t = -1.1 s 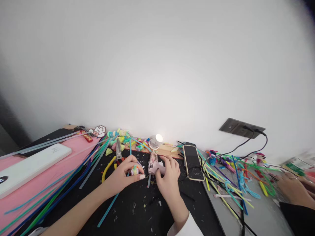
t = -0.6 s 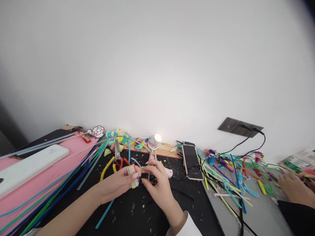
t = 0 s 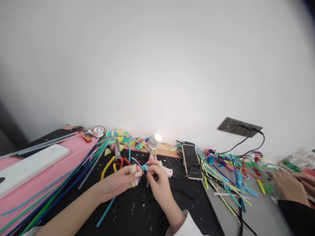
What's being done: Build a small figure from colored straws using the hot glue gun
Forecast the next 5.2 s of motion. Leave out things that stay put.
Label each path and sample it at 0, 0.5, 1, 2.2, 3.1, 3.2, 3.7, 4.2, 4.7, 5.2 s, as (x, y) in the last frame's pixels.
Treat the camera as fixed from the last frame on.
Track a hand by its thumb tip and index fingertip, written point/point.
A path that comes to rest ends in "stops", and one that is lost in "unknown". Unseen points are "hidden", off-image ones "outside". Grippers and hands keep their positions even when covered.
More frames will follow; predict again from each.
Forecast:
multicolored pipe-cleaner figure: (134, 175) (134, 167) (136, 168) (140, 170) (139, 171) (139, 171) (140, 171) (138, 168) (139, 169) (139, 171)
left hand: (141, 172)/(139, 177) (144, 166)/(141, 171) (145, 169)/(137, 176) (143, 173)/(146, 173) (141, 173)/(145, 173) (141, 173)/(145, 173) (142, 173)/(146, 173) (140, 168)/(143, 168) (139, 169)/(142, 171) (139, 170)/(142, 173)
right hand: (148, 173)/(146, 176) (147, 171)/(146, 176) (145, 178)/(141, 171) (146, 172)/(144, 168) (145, 174)/(146, 167) (148, 171)/(149, 165) (149, 172)/(147, 169) (148, 172)/(146, 165) (147, 171)/(146, 168) (147, 170)/(145, 171)

